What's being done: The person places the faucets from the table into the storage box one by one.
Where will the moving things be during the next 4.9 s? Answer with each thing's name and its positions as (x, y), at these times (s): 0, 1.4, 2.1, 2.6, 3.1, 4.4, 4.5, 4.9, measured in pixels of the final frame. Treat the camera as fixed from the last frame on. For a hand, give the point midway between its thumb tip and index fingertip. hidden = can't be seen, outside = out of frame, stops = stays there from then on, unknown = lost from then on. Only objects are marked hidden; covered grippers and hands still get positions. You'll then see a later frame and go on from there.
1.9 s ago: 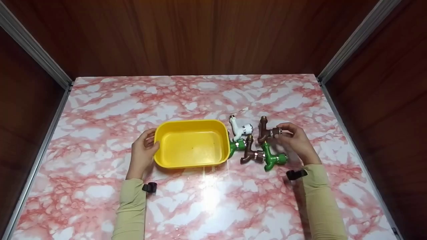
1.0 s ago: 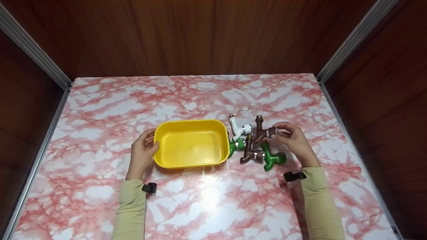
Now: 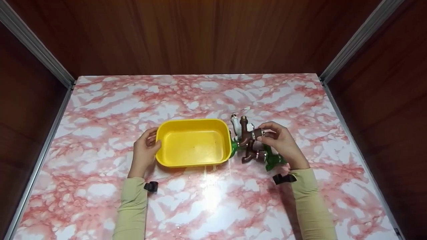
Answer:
brown faucet: (248, 135) (223, 139) (214, 141) (208, 143) (201, 146) (186, 150) stops
right hand: (261, 131) (236, 135) (227, 136) (220, 138) (213, 140) (197, 145) (197, 146) (194, 146)

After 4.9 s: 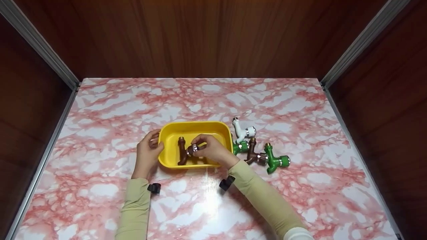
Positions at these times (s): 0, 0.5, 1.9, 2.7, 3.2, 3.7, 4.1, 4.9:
right hand: (196, 148) (193, 147) (195, 142) (208, 137) (216, 134) (224, 132) (233, 130) (249, 130)

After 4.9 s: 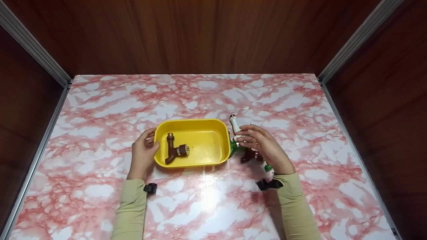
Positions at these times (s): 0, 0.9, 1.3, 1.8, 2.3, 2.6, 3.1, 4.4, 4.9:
green faucet: (270, 165) (270, 165) (270, 165) (270, 165) (270, 165) (270, 165) (270, 165) (270, 165) (273, 156)
right hand: (247, 127) (269, 131) (279, 131) (288, 133) (292, 137) (293, 139) (292, 145) (286, 153) (286, 153)

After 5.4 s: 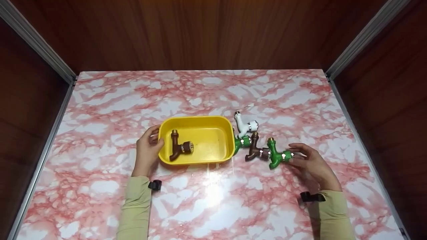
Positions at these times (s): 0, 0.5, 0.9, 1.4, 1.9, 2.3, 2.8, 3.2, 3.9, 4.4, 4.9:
green faucet: (279, 156) (278, 156) (278, 156) (279, 157) (280, 159) (282, 157) (280, 154) (276, 153) (263, 151) (252, 149) (241, 148)
right hand: (292, 150) (290, 151) (289, 152) (291, 154) (294, 156) (295, 155) (294, 153) (289, 152) (277, 148) (266, 146) (255, 144)

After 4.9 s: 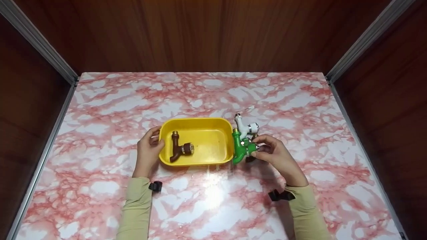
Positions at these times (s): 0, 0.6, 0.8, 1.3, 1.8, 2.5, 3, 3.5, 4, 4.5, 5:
green faucet: (242, 149) (231, 150) (226, 150) (219, 149) (215, 147) (207, 147) (206, 148) (206, 149) (204, 149) (203, 150) (201, 150)
right hand: (255, 146) (244, 146) (240, 146) (232, 146) (227, 143) (220, 144) (218, 144) (218, 145) (216, 145) (213, 145) (211, 145)

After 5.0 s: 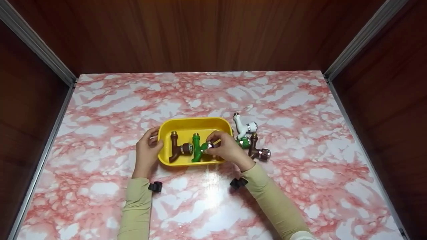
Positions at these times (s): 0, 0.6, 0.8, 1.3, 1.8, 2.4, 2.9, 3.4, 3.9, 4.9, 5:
right hand: (210, 145) (209, 144) (209, 144) (209, 143) (210, 134) (212, 130) (213, 129) (217, 127) (221, 127) (238, 126) (241, 126)

